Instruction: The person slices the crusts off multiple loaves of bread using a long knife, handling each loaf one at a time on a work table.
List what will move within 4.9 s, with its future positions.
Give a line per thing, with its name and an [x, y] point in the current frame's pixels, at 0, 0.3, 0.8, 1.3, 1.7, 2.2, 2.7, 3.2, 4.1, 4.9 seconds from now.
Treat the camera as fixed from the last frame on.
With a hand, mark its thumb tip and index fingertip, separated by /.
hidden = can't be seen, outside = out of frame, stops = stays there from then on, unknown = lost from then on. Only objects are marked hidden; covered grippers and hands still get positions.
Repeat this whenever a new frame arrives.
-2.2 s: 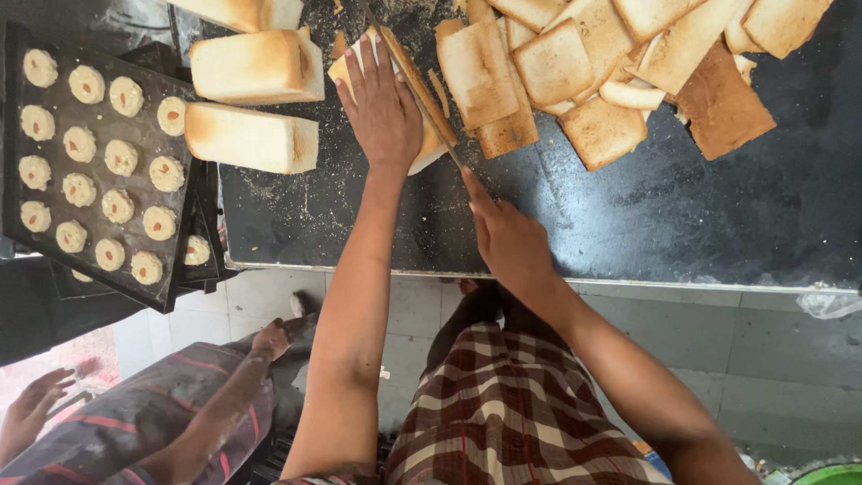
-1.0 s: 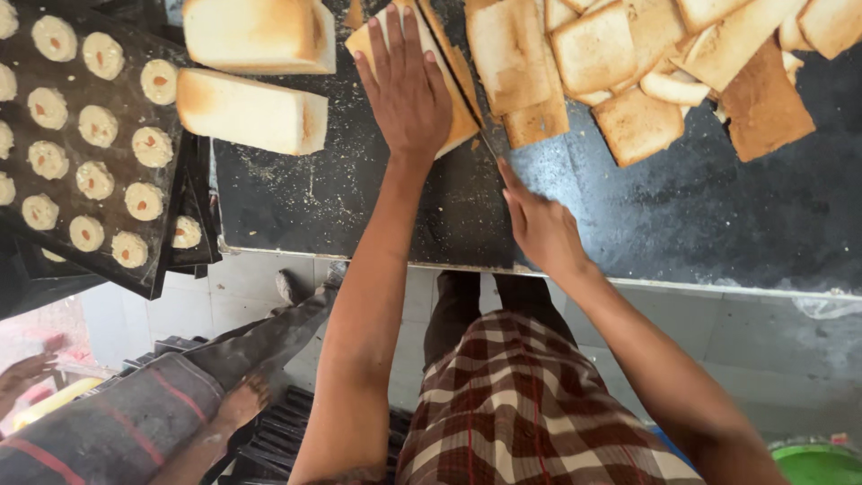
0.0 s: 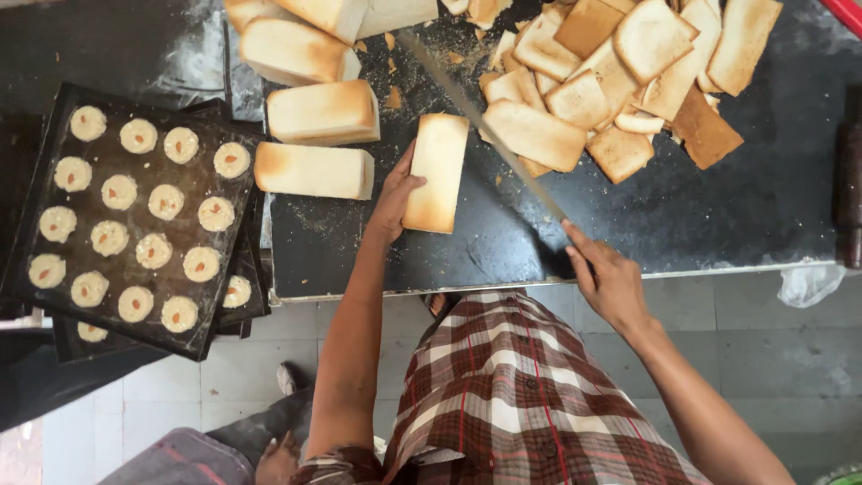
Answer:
long knife with blue handle: [501, 148] [483, 165] [525, 114] [551, 97] [633, 123] [683, 121] [635, 51] [652, 71] [447, 120] outside
pale trimmed bread loaf: [436, 172] [427, 172] [472, 192] [257, 33] outside outside outside outside outside hidden
pile of crust slices: [626, 74] [626, 74] [626, 74] [626, 74] [626, 74] [581, 50] [586, 25] [614, 8] [698, 53] [698, 53]
long crust slice: [535, 135] [535, 135] [535, 135] [535, 135] [517, 119] [544, 87] hidden hidden hidden hidden
left hand: [423, 182]/[418, 141] [435, 155]/[419, 112] [500, 207]/[468, 148] [280, 33]/[240, 45] [506, 153]/[468, 84] [539, 97]/[525, 81] [663, 72]/[652, 15] outside [360, 241]/[351, 221] outside
right hand: [570, 250]/[569, 220] [559, 269]/[551, 241] [561, 229]/[567, 202] [577, 224]/[589, 198] [617, 228]/[643, 204] [654, 227]/[681, 207] [652, 156]/[674, 122] [689, 225]/[710, 193] [505, 202]/[512, 176] outside

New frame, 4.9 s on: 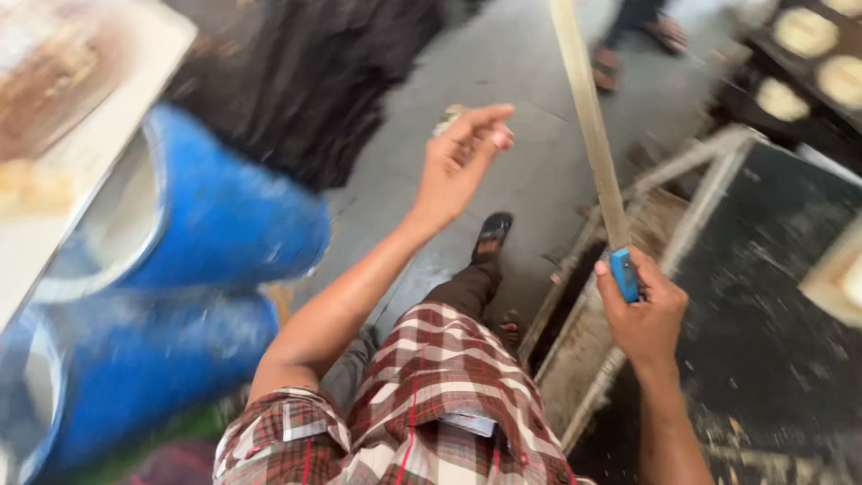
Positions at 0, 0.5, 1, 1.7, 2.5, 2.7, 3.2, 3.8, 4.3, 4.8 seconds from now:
long knife with blue handle: [593, 135] [402, 144] [404, 86] [476, 129] [362, 192] [374, 178] outside outside outside outside
golden brown bread loaf: hidden hidden hidden hidden hidden hidden [19, 340] outside outside outside
dark brown bread loaf: hidden hidden hidden hidden hidden hidden [245, 117] [553, 423] outside outside
left hand: [506, 143]/[515, 116] [157, 157]/[133, 135] [53, 24]/[37, 18] [111, 132]/[104, 126] [172, 168]/[169, 157] [148, 146]/[144, 134] [113, 233]/[77, 259] [430, 477]/outside outside outside
right hand: [607, 264]/[623, 249] [452, 250]/[459, 231] [417, 205]/[428, 190] [469, 227]/[486, 219] [366, 333]/[394, 316] [374, 331]/[401, 316] outside outside outside outside

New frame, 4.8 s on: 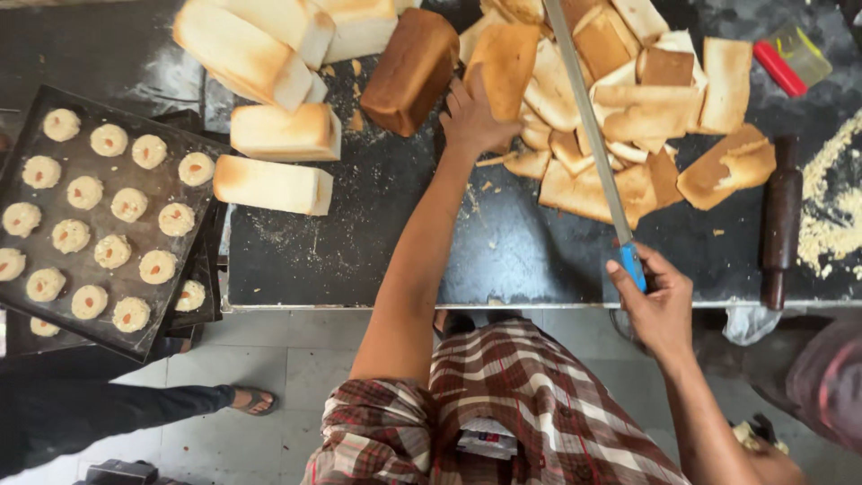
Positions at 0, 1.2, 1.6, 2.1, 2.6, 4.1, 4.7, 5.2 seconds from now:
long knife with blue handle: [594, 135] [482, 199] [477, 200] [473, 198] [476, 200] [463, 196] [533, 179] [568, 148]
golden brown bread loaf: [501, 70] [429, 212] [428, 209] [428, 211] [424, 208] [425, 210] [412, 232] [414, 227]
left hand: [522, 121]/[472, 66] [424, 185]/[398, 169] [424, 187]/[399, 164] [426, 183]/[400, 165] [423, 183]/[399, 162] [426, 181]/[401, 160] [396, 233]/[369, 214] [445, 197]/[435, 182]
right hand: [610, 265]/[615, 245] [557, 254]/[539, 222] [574, 266]/[540, 230] [560, 255]/[530, 221] [567, 261]/[537, 231] [536, 249]/[518, 224] [599, 251]/[590, 222] [615, 237]/[614, 209]

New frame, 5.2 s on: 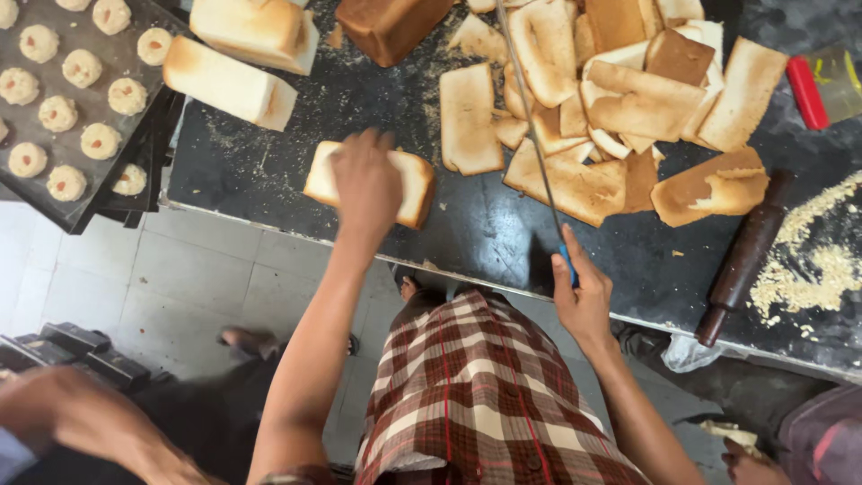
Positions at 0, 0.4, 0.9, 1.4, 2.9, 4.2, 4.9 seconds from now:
long knife with blue handle: [539, 148] [575, 141] [538, 146] [418, 162] [420, 151] [598, 114] [462, 165]
golden brown bread loaf: [369, 183] [346, 182] [378, 183] [374, 187] [370, 185] [380, 183] [390, 175]
long crust slice: [469, 119] [481, 83] [576, 48] stops
small end crust slice: hidden hidden hidden [412, 143] [412, 143] [489, 114] [516, 70]
left hand: [398, 164]/[391, 144] [485, 96]/[465, 62] [414, 229]/[424, 156] [392, 143]/[362, 120] [388, 130]/[369, 118] [496, 112]/[479, 73] [354, 173]/[322, 177]
right hand: [556, 258]/[566, 229] [575, 260]/[592, 230] [550, 272]/[563, 251] [501, 258]/[486, 223] [493, 228]/[477, 197] [610, 250]/[622, 216] [538, 254]/[534, 224]

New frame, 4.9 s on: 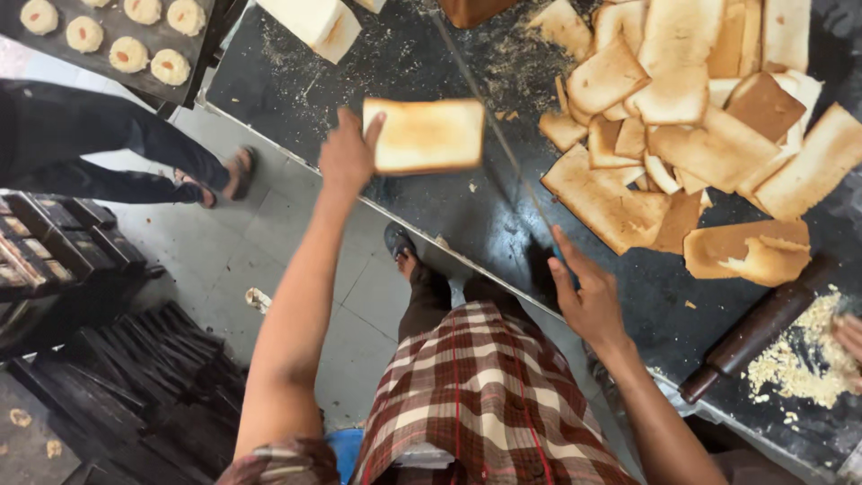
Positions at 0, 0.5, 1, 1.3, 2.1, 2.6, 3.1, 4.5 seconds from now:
long knife with blue handle: [505, 148] [476, 137] [476, 139] [475, 133] [463, 103] [462, 111] [535, 188] [422, 166]
golden brown bread loaf: [424, 136] [399, 128] [395, 128] [394, 126] [394, 123] [391, 126] [390, 126] [384, 141]
square end crust slice: hidden hidden [463, 74] [463, 74] [463, 74] [463, 74] [525, 46] [519, 59]
left hand: [390, 123]/[355, 116] [433, 86]/[419, 60] [434, 79]/[421, 61] [434, 77]/[422, 61] [435, 75]/[426, 59] [432, 77]/[427, 62] [432, 90]/[427, 73] [389, 102]/[374, 68]
right hand: [553, 263]/[559, 231] [527, 246]/[525, 206] [524, 237]/[519, 198] [529, 235]/[525, 196] [512, 202]/[508, 165] [508, 203]/[502, 169] [564, 284]/[570, 250] [456, 274]/[454, 235]

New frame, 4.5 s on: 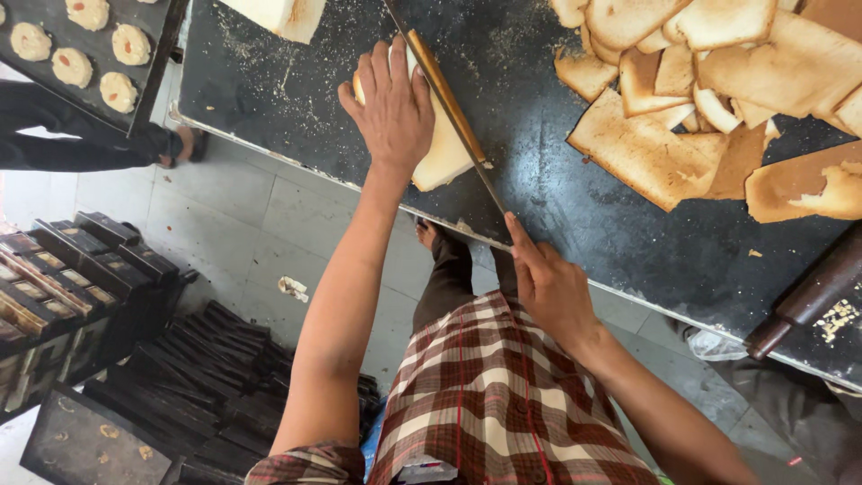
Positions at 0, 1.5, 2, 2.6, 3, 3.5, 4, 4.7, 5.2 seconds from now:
long knife with blue handle: [465, 141] [477, 161] [480, 154] [471, 152] [495, 189] [530, 116] [460, 132] [468, 114] [474, 118]
golden brown bread loaf: [415, 115] [418, 118] [420, 118] [417, 112] [430, 115] [403, 136] [409, 78] stops
left hand: [418, 72]/[396, 35] [415, 71]/[395, 42] [413, 73]/[395, 46] [414, 65]/[398, 34] [422, 71]/[407, 39] [382, 119]/[345, 97] [406, 55]/[379, 9] [406, 38]/outside [408, 34]/outside
right hand: [515, 253]/[510, 213] [523, 253]/[519, 216] [518, 233]/[513, 201] [518, 257]/[516, 223] [537, 295]/[536, 263] [581, 257]/[585, 222] [503, 226]/[503, 188] [522, 219]/[519, 181] [527, 213]/[523, 176]

